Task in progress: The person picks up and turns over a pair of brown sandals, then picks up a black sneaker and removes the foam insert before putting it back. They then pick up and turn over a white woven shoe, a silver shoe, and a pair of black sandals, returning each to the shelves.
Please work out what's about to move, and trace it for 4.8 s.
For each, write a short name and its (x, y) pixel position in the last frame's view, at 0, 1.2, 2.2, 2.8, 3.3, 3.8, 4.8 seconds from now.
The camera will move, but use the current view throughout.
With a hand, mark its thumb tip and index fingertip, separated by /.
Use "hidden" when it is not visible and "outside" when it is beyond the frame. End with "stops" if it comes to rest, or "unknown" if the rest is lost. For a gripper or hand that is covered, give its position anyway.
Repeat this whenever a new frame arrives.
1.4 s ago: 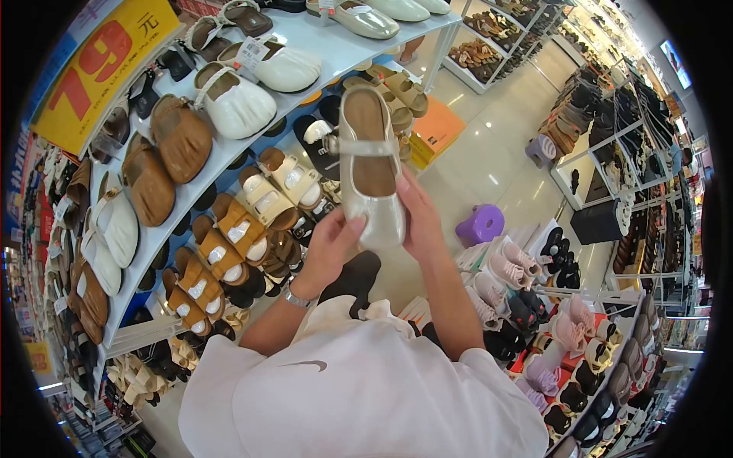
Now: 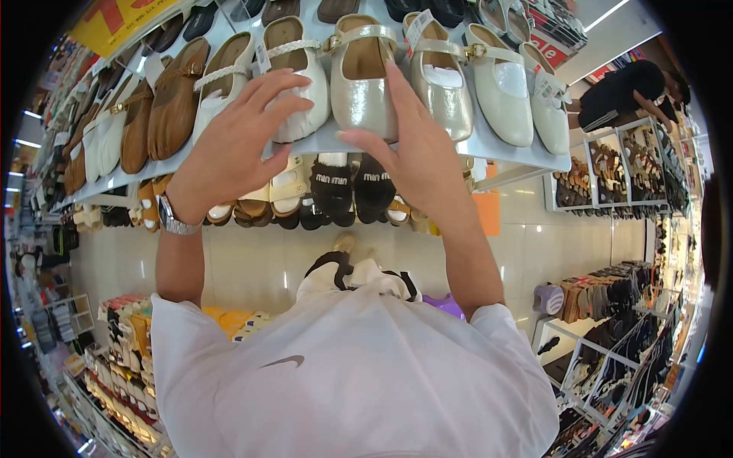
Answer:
silver strap shoe without tag: (364, 78) (363, 99) (363, 99) (363, 99) hidden hidden hidden
silver strap shoe with price tag and paper stuffing: (440, 78) (490, 211) (191, 326) (179, 334) (128, 307) (113, 296) (83, 308)
left hand: (280, 143)/(308, 106) (374, 185)/(377, 153) (190, 350)/(187, 324) (179, 350)/(154, 330) (131, 314)/(114, 299) (107, 299)/(96, 292) (75, 312)/(77, 303)
right hand: (343, 143)/(398, 69) (516, 288)/(541, 241) (218, 337)/(219, 331) (165, 332)/(175, 326) (115, 306)/(121, 305) (102, 290)/(113, 290) (76, 302)/(80, 305)

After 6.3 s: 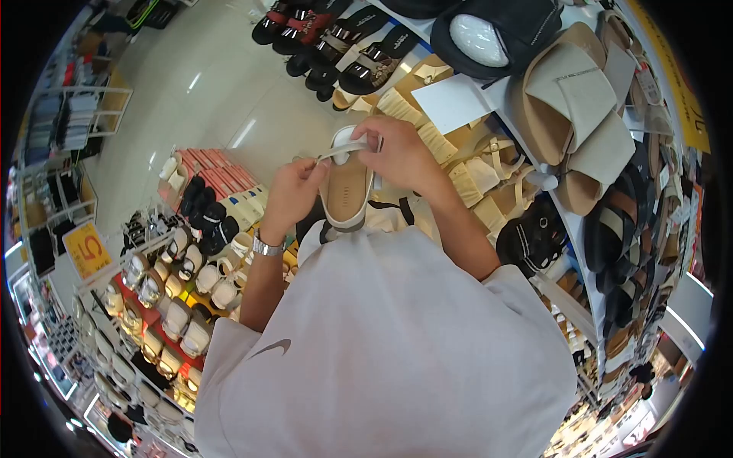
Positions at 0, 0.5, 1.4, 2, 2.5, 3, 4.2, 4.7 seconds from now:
silver strap shoe with price tag and paper stuffing: (347, 174) (300, 134) (352, 114) (447, 234) (468, 342) (474, 369) (522, 390) (532, 404)
left hand: (328, 162)/(323, 178) (276, 111)/(274, 129) (314, 130)/(326, 115) (406, 263)/(408, 242) (480, 333)/(483, 325) (495, 373)/(493, 368) (532, 405)/(540, 402) (533, 410)/(552, 411)
right hand: (366, 155)/(361, 140) (323, 108)/(340, 93) (356, 132)/(395, 121) (411, 273)/(414, 261) (439, 362)/(428, 352) (450, 378)/(443, 367) (505, 382)/(508, 373) (513, 404)/(518, 403)

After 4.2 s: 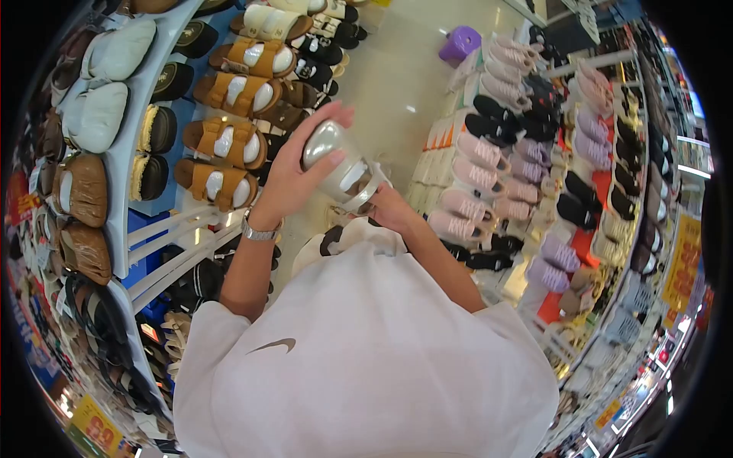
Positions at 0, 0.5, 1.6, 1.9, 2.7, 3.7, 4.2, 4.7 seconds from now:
silver strap shoe with price tag and paper stuffing: (344, 167) (399, 62) outside outside hidden hidden hidden hidden
left hand: (341, 159)/(341, 108) (407, 59)/(386, 0) outside outside unknown
right hand: (358, 187)/(347, 178) (437, 83)/(432, 68) outside outside unknown

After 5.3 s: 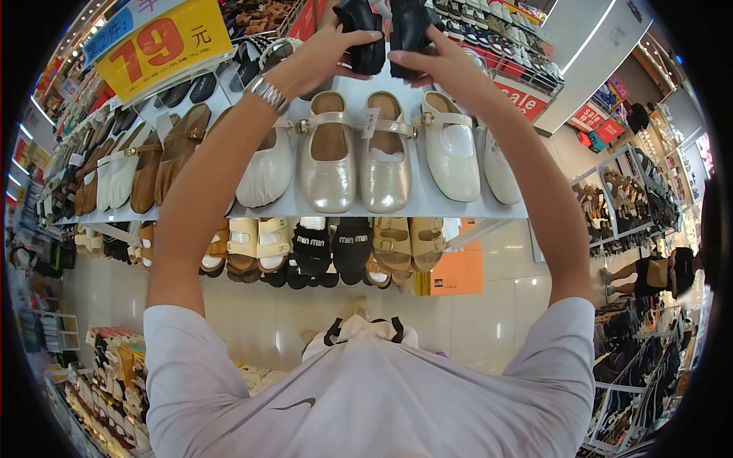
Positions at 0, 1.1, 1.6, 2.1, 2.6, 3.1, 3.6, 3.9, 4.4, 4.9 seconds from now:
black woven sandal with price tag: (362, 32) (123, 342) (116, 356) (86, 337) (78, 327) (66, 315) (62, 316) (61, 313) (54, 294) (57, 276)
black woven sandal without tag: (410, 35) (122, 322) (113, 335) (85, 316) (76, 309) (64, 301) (61, 303) (61, 299) (53, 282) (57, 263)
left hand: (378, 37)/(370, 22) (146, 372)/(136, 347) (127, 371)/(124, 358) (95, 343)/(93, 337) (86, 329)/(84, 327) (70, 321)/(71, 317) (64, 322)/(67, 317) (61, 316)/(66, 313) (55, 297)/(57, 296) (57, 288)/(58, 282)
right hand: (395, 58)/(402, 41) (160, 372)/(147, 344) (139, 366)/(133, 349) (104, 341)/(98, 330) (91, 327)/(87, 319) (74, 320)/(71, 309) (68, 319)/(68, 310) (68, 314)/(67, 306) (58, 293)/(57, 290) (59, 274)/(60, 270)

